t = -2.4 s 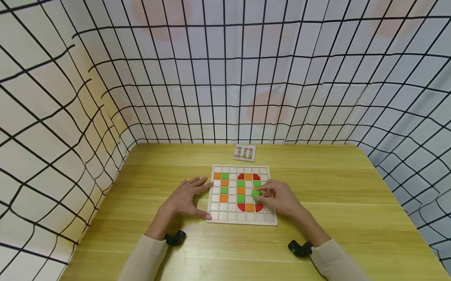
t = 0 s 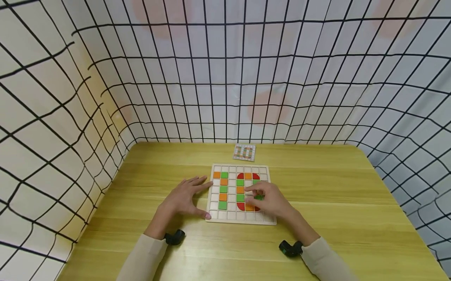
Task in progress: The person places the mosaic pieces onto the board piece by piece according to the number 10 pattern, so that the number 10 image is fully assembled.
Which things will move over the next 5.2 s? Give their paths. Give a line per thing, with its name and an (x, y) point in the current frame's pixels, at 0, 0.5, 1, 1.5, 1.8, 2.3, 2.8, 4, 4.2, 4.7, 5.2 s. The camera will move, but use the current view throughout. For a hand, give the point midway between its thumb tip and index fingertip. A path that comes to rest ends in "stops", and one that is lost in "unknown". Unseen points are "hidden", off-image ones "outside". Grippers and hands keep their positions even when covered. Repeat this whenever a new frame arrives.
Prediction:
orange square tile: hidden hidden (280, 194) (281, 194) (282, 194) (269, 189) (244, 192) (214, 205) stops
right hand: (248, 196) (273, 190) (283, 190) (284, 194) (284, 194) (271, 190) (248, 194) (217, 205) (217, 205) (220, 203) (238, 199)

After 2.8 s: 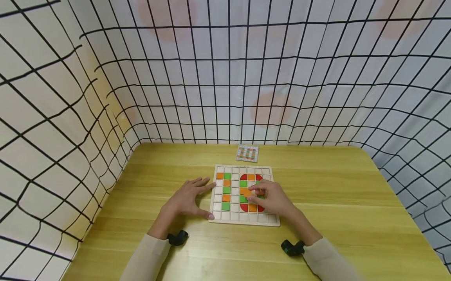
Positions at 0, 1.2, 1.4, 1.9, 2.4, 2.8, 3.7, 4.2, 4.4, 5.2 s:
orange square tile: (247, 193) (217, 205) stops
orange square tile: (290, 212) (290, 212) (290, 212) (290, 212) (290, 212) (290, 212) (290, 211) (290, 210) (291, 210) (274, 198)
right hand: (251, 195) (220, 205) (220, 206) (223, 203) (241, 200) (260, 199) (288, 209) (290, 210) (290, 210) (274, 199)

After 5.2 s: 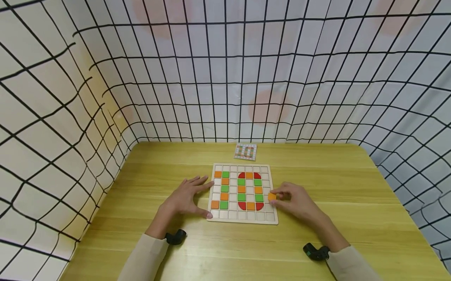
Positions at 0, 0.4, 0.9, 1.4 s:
orange square tile: (272, 197) (259, 197) (239, 200) hidden
right hand: (272, 198) (259, 199) (240, 201) unknown

